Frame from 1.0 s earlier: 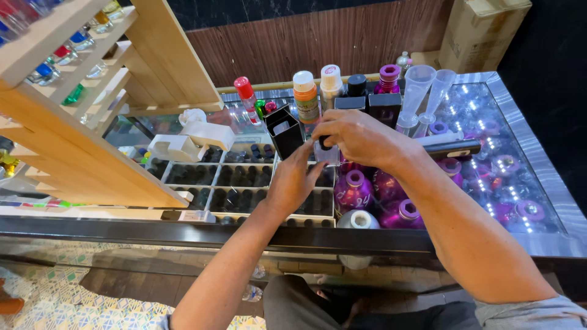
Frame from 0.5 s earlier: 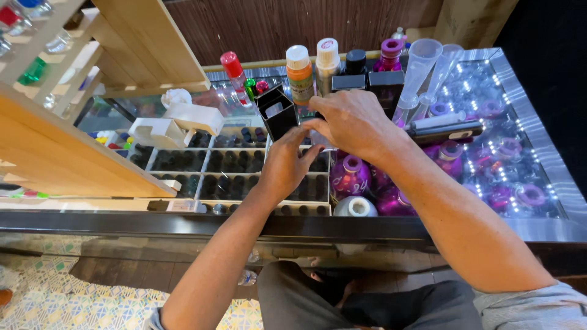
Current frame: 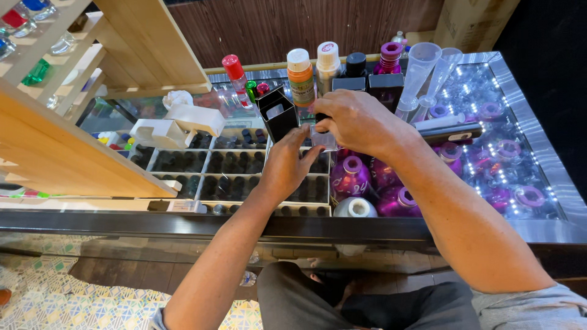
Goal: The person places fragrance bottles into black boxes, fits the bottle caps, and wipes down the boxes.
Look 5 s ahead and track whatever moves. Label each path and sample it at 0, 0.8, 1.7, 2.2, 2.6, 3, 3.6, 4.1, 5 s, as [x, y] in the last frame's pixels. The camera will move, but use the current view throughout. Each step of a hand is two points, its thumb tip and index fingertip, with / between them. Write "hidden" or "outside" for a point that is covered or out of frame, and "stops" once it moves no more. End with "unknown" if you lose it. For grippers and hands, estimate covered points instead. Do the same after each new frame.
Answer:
clear fragrance bottle with black cap: [323, 134] [322, 134] [323, 135] [322, 132] [321, 135] [320, 138] [297, 99] [303, 107] hidden
black perfume box: [278, 116] [278, 116] [278, 116] [278, 116] [278, 116] [278, 116] [300, 129] stops
left hand: [321, 145]/[314, 126] [319, 146]/[314, 124] [322, 144]/[314, 126] [323, 143]/[314, 125] [323, 147]/[310, 131] [293, 132]/[271, 129] [289, 136]/[275, 107] [303, 139]/[278, 95] [307, 144]/[302, 123]
right hand: [316, 129]/[315, 117] [315, 127]/[315, 117] [320, 118]/[315, 121] [319, 124]/[311, 120] [313, 140]/[312, 114] [322, 142]/[304, 115] [299, 106]/[295, 72] [306, 111]/[297, 87] [304, 125]/[300, 118]

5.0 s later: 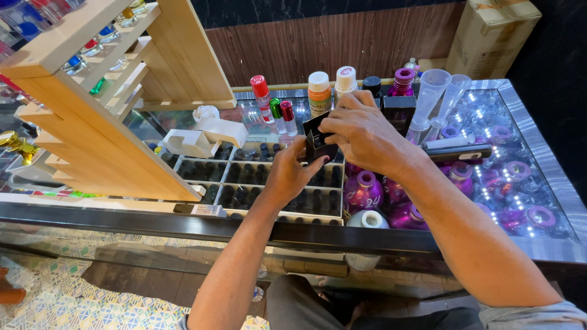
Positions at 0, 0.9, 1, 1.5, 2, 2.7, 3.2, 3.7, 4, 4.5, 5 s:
black perfume box: [320, 141] [317, 143] [316, 143] [315, 140] [311, 137] [313, 147] [312, 151] [314, 153] [314, 153] [307, 157] [310, 147]
left hand: [324, 158]/[320, 138] [323, 158]/[316, 136] [322, 157]/[315, 135] [326, 161]/[297, 125] [318, 155]/[298, 117] [302, 141]/[305, 120] [300, 140]/[303, 129] [303, 145]/[306, 134] [304, 146]/[308, 137] [283, 141]/[284, 116] [302, 162]/[299, 130]
right hand: [322, 140]/[319, 133] [319, 136]/[320, 140] [319, 136]/[320, 138] [310, 143]/[313, 140] [315, 132]/[308, 104] [310, 137]/[314, 127] [316, 128]/[306, 121] [314, 131]/[307, 130] [314, 134]/[310, 137] [301, 158]/[299, 143] [327, 133]/[314, 134]

